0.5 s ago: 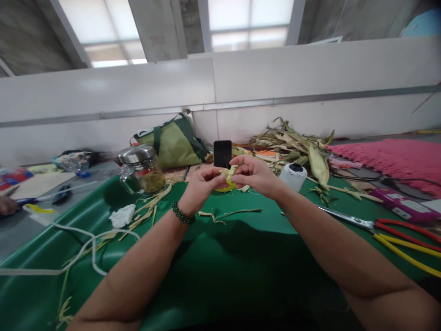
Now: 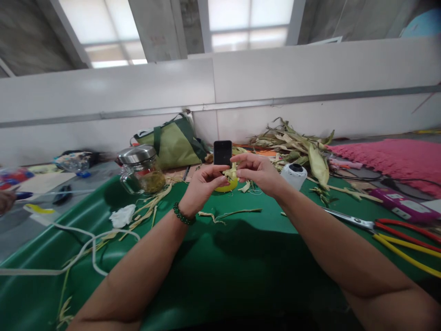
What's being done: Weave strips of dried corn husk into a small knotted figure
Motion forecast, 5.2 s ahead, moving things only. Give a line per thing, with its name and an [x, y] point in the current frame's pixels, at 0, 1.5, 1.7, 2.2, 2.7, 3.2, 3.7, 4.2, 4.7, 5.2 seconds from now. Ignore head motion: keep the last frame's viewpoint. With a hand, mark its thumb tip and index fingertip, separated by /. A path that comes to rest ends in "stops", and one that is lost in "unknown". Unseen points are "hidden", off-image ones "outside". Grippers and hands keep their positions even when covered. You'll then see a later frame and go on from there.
small knotted corn husk figure: [231, 173] [229, 177] [229, 177] [227, 175] [230, 174] [232, 173] [235, 176] [234, 179] [226, 181] [228, 181]
left hand: [231, 179]/[230, 169] [235, 184]/[231, 186] [232, 184]/[231, 182] [231, 183]/[231, 184] [233, 175]/[226, 179] [236, 179]/[229, 182] [235, 182]/[230, 186] [231, 187]/[227, 190] [233, 185]/[234, 177] [234, 179]/[231, 176]
right hand: [234, 175]/[229, 163] [233, 172]/[232, 165] [235, 171]/[235, 164] [226, 179]/[227, 176] [230, 175]/[232, 172] [225, 182]/[226, 172] [231, 185]/[231, 182] [236, 182]/[237, 181] [227, 184]/[226, 178] [230, 177]/[233, 175]

